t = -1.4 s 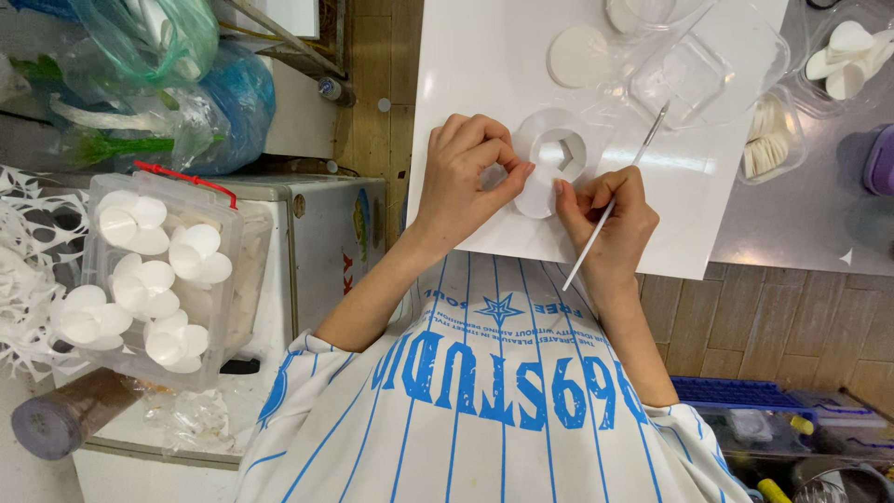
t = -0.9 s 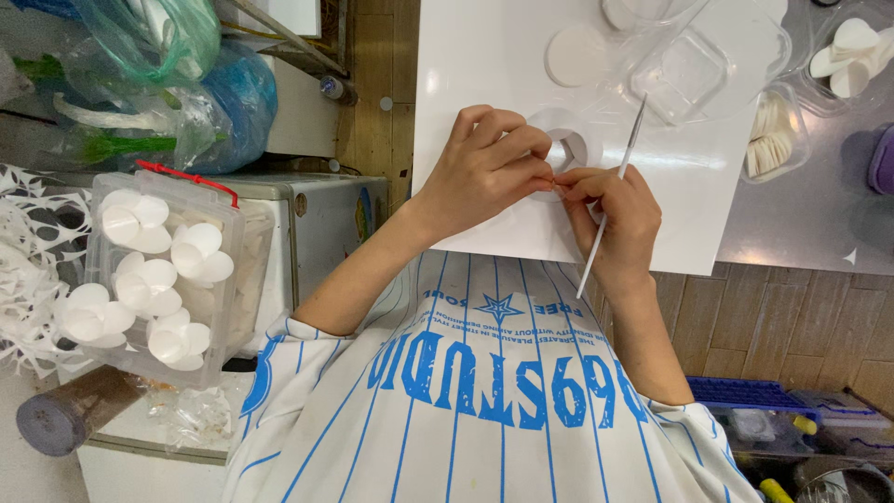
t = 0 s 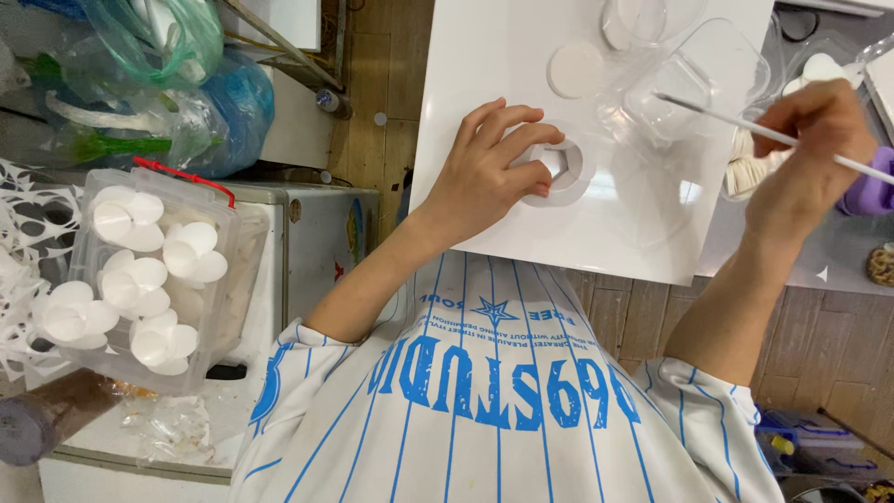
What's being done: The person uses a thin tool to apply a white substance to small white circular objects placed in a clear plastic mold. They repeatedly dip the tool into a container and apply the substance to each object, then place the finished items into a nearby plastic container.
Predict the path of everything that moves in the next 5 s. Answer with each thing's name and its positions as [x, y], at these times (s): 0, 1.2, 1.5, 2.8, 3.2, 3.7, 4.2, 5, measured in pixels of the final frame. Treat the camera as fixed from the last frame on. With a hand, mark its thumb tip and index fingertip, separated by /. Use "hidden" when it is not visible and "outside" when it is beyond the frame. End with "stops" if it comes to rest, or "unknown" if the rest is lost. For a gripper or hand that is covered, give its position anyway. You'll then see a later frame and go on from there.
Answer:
thin white paintbrush: [782, 138] [623, 249] [627, 243] [671, 213] [657, 215] [601, 197] [607, 182] [607, 181]
white paper flower in progress: [555, 163] [555, 149] [555, 149] [550, 117] [545, 148] [542, 142] stops
white paper disc: [576, 70] [576, 70] [576, 70] [611, 170] [581, 192] [522, 186] [531, 179] [529, 177]
left hand: [547, 189]/[530, 189] [548, 178]/[536, 171] [549, 177]/[538, 172] [602, 214]/[620, 148] [536, 177]/[522, 171] [519, 179]/[503, 185] stops
right hand: [825, 122]/[777, 129] [602, 223]/[596, 210] [611, 216]/[607, 203] [622, 214]/[643, 175] [608, 198]/[612, 191] [550, 179]/[583, 195] [558, 170]/[593, 185] [554, 168]/[590, 182]

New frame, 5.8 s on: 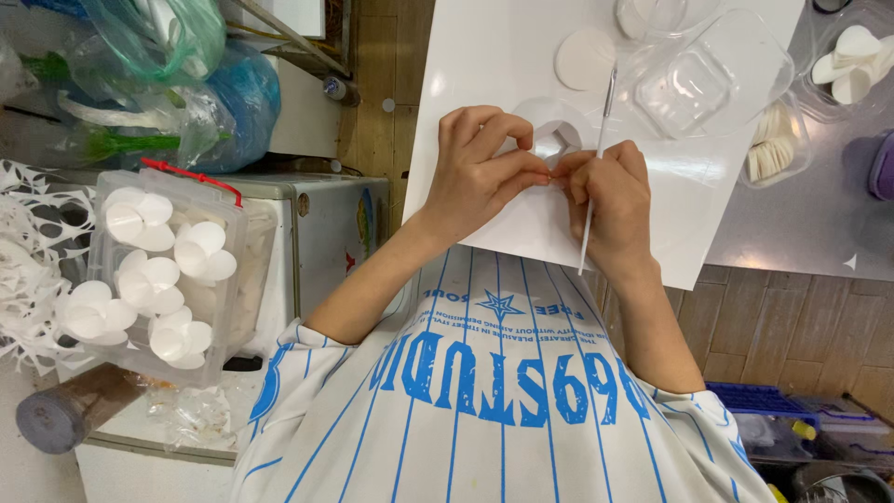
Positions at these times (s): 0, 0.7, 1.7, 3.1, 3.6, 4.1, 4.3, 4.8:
thin white paintbrush: [596, 170] [823, 102] [639, 233] [707, 208] [648, 213] [605, 232] [634, 236] [651, 255]
white paper flower in progress: [555, 140] [560, 145] [556, 145] [575, 126] [549, 157] [546, 154] [545, 160] [551, 187]
white paper disc: [585, 59] [585, 59] [585, 59] [625, 193] [568, 208] [537, 230] [556, 230] [561, 247]
left hand: [549, 184]/[536, 172] [553, 174]/[539, 167] [552, 175]/[532, 163] [622, 222]/[638, 153] [528, 186]/[518, 170] [524, 232]/[512, 223] [540, 210]/[530, 118] [549, 218]/[553, 159]
right hand: [562, 188]/[579, 198] [812, 91]/[807, 105] [630, 219]/[627, 209] [632, 216]/[672, 185] [585, 219]/[604, 215] [554, 233]/[567, 234] [572, 236]/[586, 247] [579, 245]/[604, 262]

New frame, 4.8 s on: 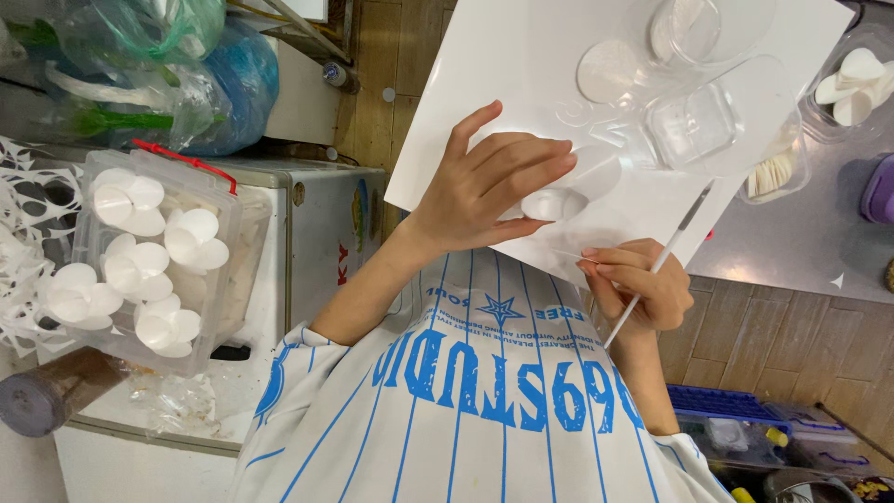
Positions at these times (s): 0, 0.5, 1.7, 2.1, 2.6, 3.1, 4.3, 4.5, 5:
thin white paintbrush: [657, 265] [636, 237] [618, 193] [612, 181] [666, 189] [808, 155] [674, 245] stops
white paper flower in progress: [562, 191] [550, 160] [548, 149] [551, 148] [567, 158] [576, 168] stops
white paper disc: [566, 251] [555, 225] [539, 197] hidden hidden hidden hidden hidden hidden
white paper disc: [609, 71] [609, 71] [609, 71] [609, 71] [609, 71] [609, 71] [609, 71] [609, 71] [598, 137]
left hand: [557, 222]/[568, 163] [531, 183]/[523, 141] [532, 183]/[515, 182] [550, 190]/[538, 182] [558, 188]/[548, 181] [565, 191]/[549, 184] [553, 180]/[546, 177] [551, 140]/[560, 123] [613, 119]/[625, 55]
right hand: [585, 251]/[609, 270] [582, 223]/[596, 227] [561, 179]/[598, 197] [563, 188]/[584, 196] [631, 224]/[631, 176] [818, 125]/[771, 141] [646, 226]/[639, 214] [664, 224]/[656, 213] [659, 225]/[650, 213]

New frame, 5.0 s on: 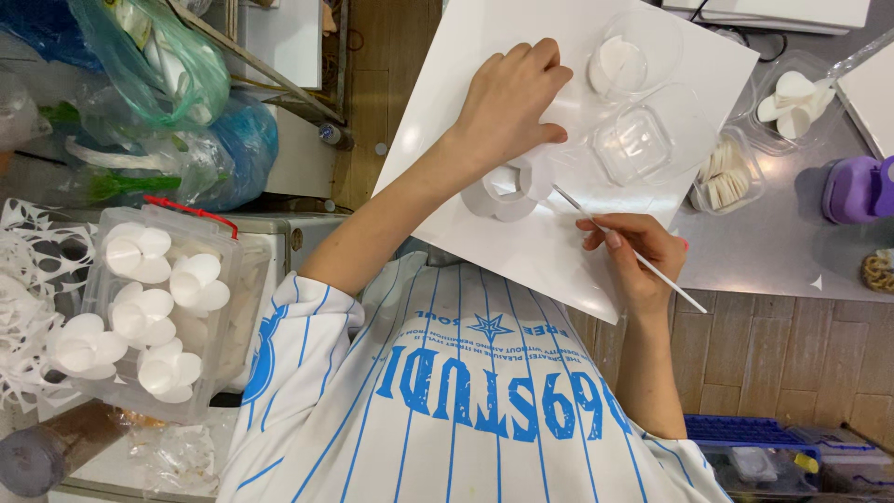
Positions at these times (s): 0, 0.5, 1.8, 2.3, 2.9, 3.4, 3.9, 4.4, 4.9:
thin white paintbrush: [629, 247] [613, 222] [584, 186] [586, 182] [560, 167] [730, 196] [654, 271] [584, 254] [576, 261]
white paper flower in progress: [508, 184] [508, 184] [493, 165] [494, 163] [512, 160] [509, 159] [500, 166] [502, 168] [508, 167]
white paper disc: [548, 156] [541, 222] [515, 210] [515, 209] hidden hidden hidden hidden hidden
left hand: [559, 139]/[559, 84] [552, 247]/[541, 182] [495, 207]/[482, 211] [502, 200]/[482, 201] [519, 198]/[498, 187] [498, 183]/[489, 181] [508, 200]/[483, 188] stops
right hand: [610, 230]/[601, 219] [567, 218]/[579, 187] [531, 184]/[558, 191] [529, 184]/[555, 192] [532, 201]/[543, 201] [745, 171]/[711, 156] [619, 227]/[615, 214] [569, 235]/[558, 223] [570, 241]/[562, 235]

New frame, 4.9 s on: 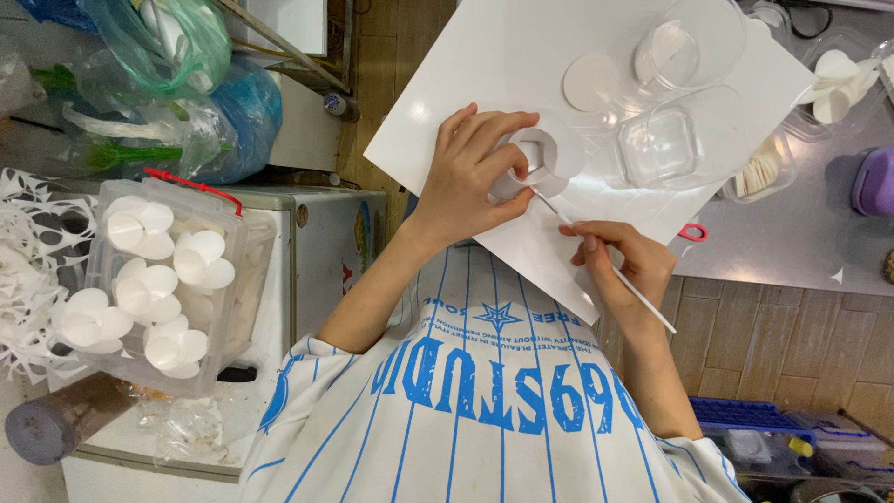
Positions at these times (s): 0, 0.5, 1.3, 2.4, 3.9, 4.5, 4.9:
thin white paintbrush: [601, 257] [641, 236] [614, 190] [590, 167] [795, 173] [635, 231] [635, 228]
white paper flower in progress: [535, 156] [519, 155] [519, 155] [513, 151] [522, 151] stops
white paper disc: [592, 82] [586, 87] [542, 188] [518, 201] hidden hidden hidden
left hand: [529, 192]/[512, 181] [581, 126]/[589, 53] [546, 223]/[528, 167] [509, 191]/[506, 180] [519, 186]/[509, 180] [540, 189]/[527, 174] [540, 188]/[527, 177]
right hand: [595, 236]/[587, 229] [637, 215]/[628, 210] [555, 190]/[590, 192] [528, 182]/[565, 181] [841, 161]/[793, 169] [615, 219]/[606, 197] [610, 211]/[602, 196]

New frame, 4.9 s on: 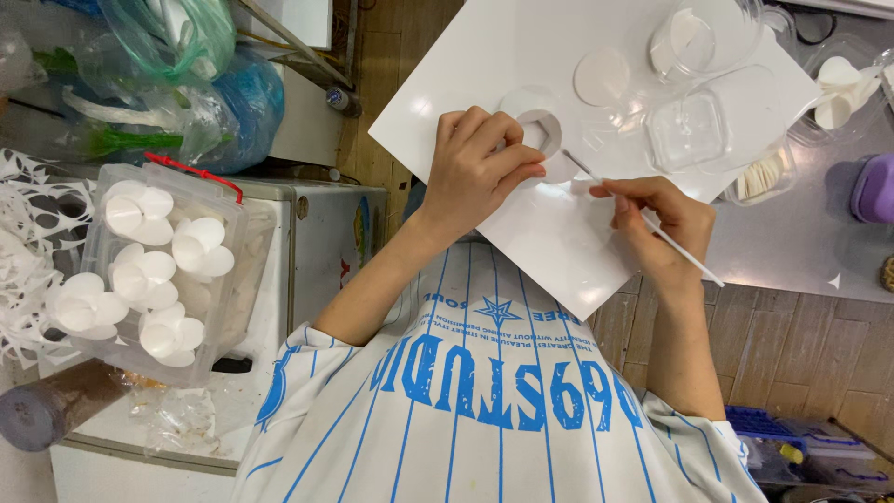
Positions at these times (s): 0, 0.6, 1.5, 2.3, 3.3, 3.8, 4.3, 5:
thin white paintbrush: [643, 217] [639, 227] [713, 211] [592, 178] [585, 148] [586, 140] [596, 135] [637, 155]
white paper flower in progress: [536, 134] [534, 138] [534, 138] [534, 138] [518, 119] [518, 119] [521, 120] [539, 127]
white paper disc: [602, 78] [602, 78] hidden [525, 186] [519, 170] [518, 169] [521, 174] hidden
left hand: [547, 174]/[534, 162] [580, 116]/[572, 89] [593, 115]/[603, 67] [511, 171]/[500, 164] [500, 149]/[477, 135] [500, 148]/[476, 134] [524, 157]/[514, 145] [537, 156]/[534, 143]
right hand: [617, 199]/[610, 183] [626, 213]/[626, 194] [726, 230]/[688, 194] [540, 176]/[552, 162] [536, 144]/[554, 151] [533, 141]/[561, 154] [533, 147]/[559, 153] [592, 179]/[604, 126]

